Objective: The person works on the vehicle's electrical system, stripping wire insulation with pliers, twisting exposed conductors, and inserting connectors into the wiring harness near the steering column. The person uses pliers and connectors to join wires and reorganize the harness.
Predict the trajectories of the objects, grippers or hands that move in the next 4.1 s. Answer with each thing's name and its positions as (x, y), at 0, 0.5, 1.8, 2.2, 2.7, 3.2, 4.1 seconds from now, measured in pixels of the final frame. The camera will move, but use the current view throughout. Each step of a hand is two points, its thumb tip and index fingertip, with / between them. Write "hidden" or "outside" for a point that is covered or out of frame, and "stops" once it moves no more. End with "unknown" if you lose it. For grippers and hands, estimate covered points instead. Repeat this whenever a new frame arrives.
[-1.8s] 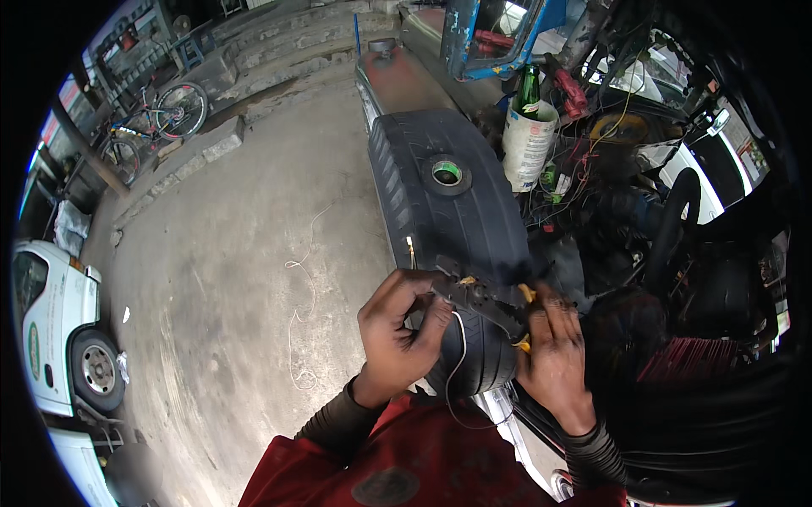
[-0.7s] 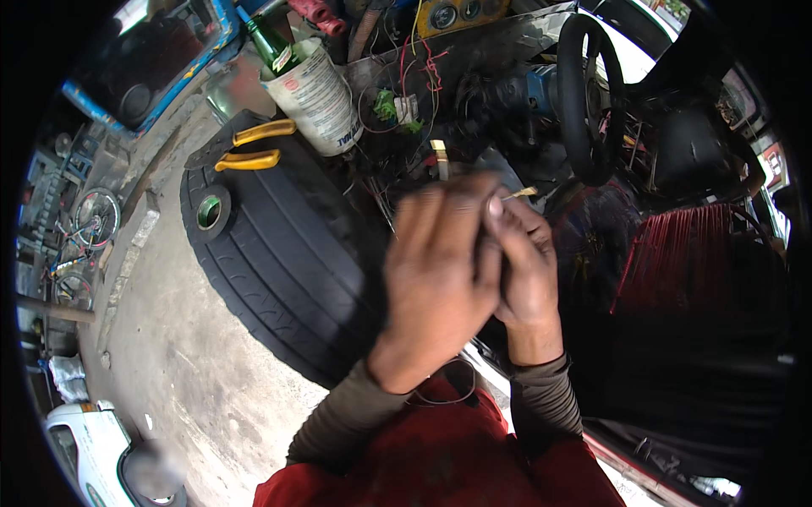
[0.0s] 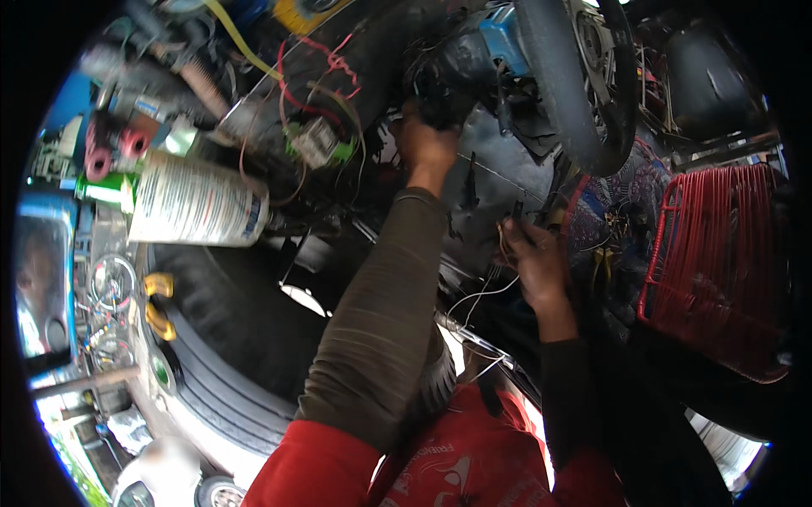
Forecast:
white wire with brass terminals: (500, 286) (471, 233) hidden hidden (445, 212) (448, 202) (465, 174)
black harness socket with coloured wires: (429, 114) (412, 97) (413, 98) (412, 102) (400, 104) (409, 97) (423, 104)
left hand: (448, 121)/(422, 106) (387, 81)/(395, 88) (435, 99)/(401, 86) (429, 104)/(397, 85) (388, 97)/(391, 91) (410, 96)/(396, 81) (430, 107)/(416, 88)
right hand: (502, 221)/(492, 230) (460, 167)/(452, 169) (446, 112)/(439, 104) (443, 103)/(435, 96) (423, 105)/(423, 99) (422, 108)/(424, 100) (446, 109)/(438, 104)

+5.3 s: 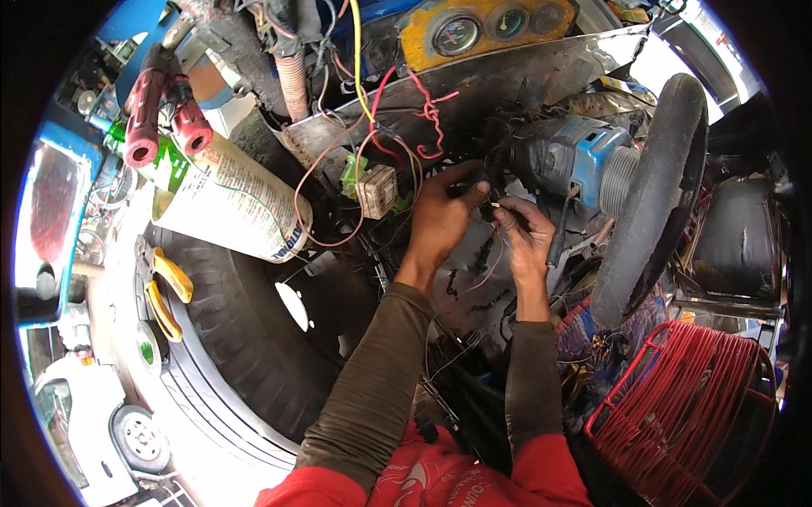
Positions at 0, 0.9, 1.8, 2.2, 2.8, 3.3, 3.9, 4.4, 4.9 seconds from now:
white wire with brass terminals: (495, 260) (496, 288) (477, 280) (468, 284) (468, 292) (401, 310) stops
left hand: (487, 188)/(479, 168) (464, 174)/(468, 161) (471, 172)/(471, 158) (470, 181)/(470, 166) (478, 176)/(481, 175) outside/(443, 494) outside outside outside
right hand: (496, 212)/(499, 202) (481, 194)/(491, 187) (486, 191)/(492, 184) (485, 190)/(490, 187) (491, 188)/(498, 182) (497, 278)/(516, 264) (449, 384)/(451, 372) (433, 405)/(438, 389) (435, 397)/(432, 387)

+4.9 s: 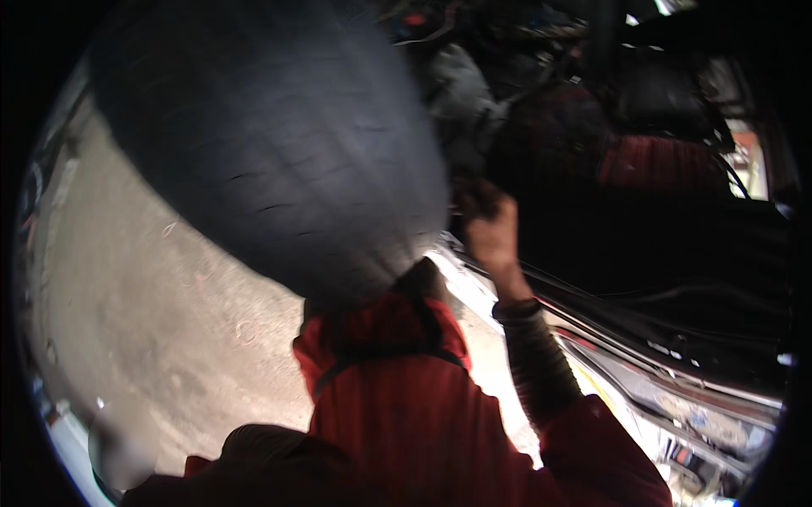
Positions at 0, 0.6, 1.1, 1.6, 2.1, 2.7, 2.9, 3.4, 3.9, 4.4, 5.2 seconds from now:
white wire with brass terminals: (465, 30) (465, 30) (465, 30) (465, 30) (427, 53) (454, 41) (455, 33) hidden hidden hidden (424, 67)
black harness socket with coloured wires: hidden hidden hidden hidden (457, 21) outside outside (436, 21) (427, 7) (428, 54) (471, 30)
black connector plug: hidden hidden hidden hidden (494, 111) (486, 77) (484, 67) (485, 73) (498, 54) (512, 59) (507, 40)
left hand: (402, 413)/(364, 402) outside outside (647, 210)/(634, 196) (491, 23)/(463, 13) outside outside (454, 22)/(438, 24) (447, 6)/outside (444, 48)/(433, 45) (485, 21)/(475, 24)
right hand: (465, 197)/(458, 184) (475, 220)/(467, 212) (479, 233)/(474, 227) (520, 188)/(510, 183) (486, 112)/(481, 111) (500, 61)/(486, 63) (485, 57)/(471, 59) (471, 72)/(486, 60) (512, 47)/(498, 50) (523, 57)/(512, 54) (526, 35)/(507, 38)

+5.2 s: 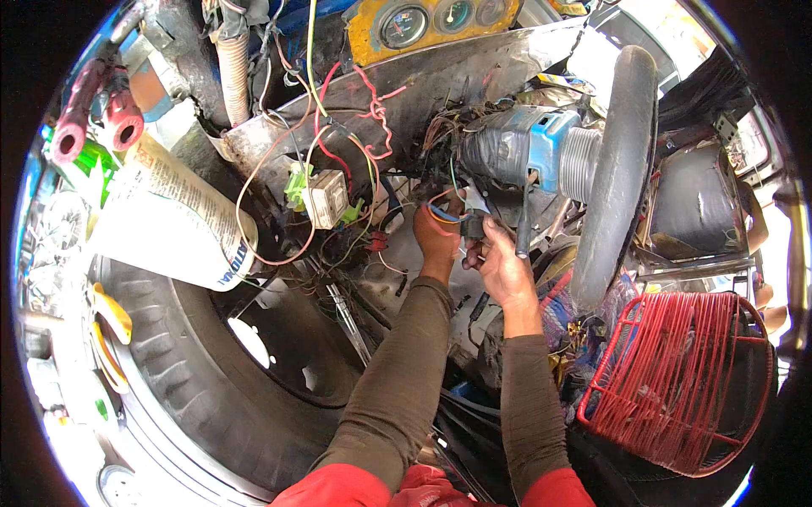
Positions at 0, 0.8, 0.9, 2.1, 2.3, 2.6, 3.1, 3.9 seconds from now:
black harness socket with coloured wires: (441, 207) (419, 194) (419, 194) (428, 185) stops
black connector plug: (476, 226) (448, 219) (448, 219) (450, 215) (450, 214) (450, 212) (449, 205) (454, 200)
left hand: (455, 195)/(448, 193) (425, 174)/(423, 184) (430, 175)/(426, 184) (442, 172)/(432, 180) (439, 168)/(425, 174) (440, 169)/(430, 174) (437, 164)/(425, 178) (441, 169)/(432, 172)
right hand: (496, 219)/(479, 217) (443, 232)/(449, 202) (444, 233)/(449, 203) (442, 228)/(454, 200) (450, 227)/(453, 200) (446, 220)/(449, 194) (446, 221)/(453, 192) (443, 207)/(450, 181)

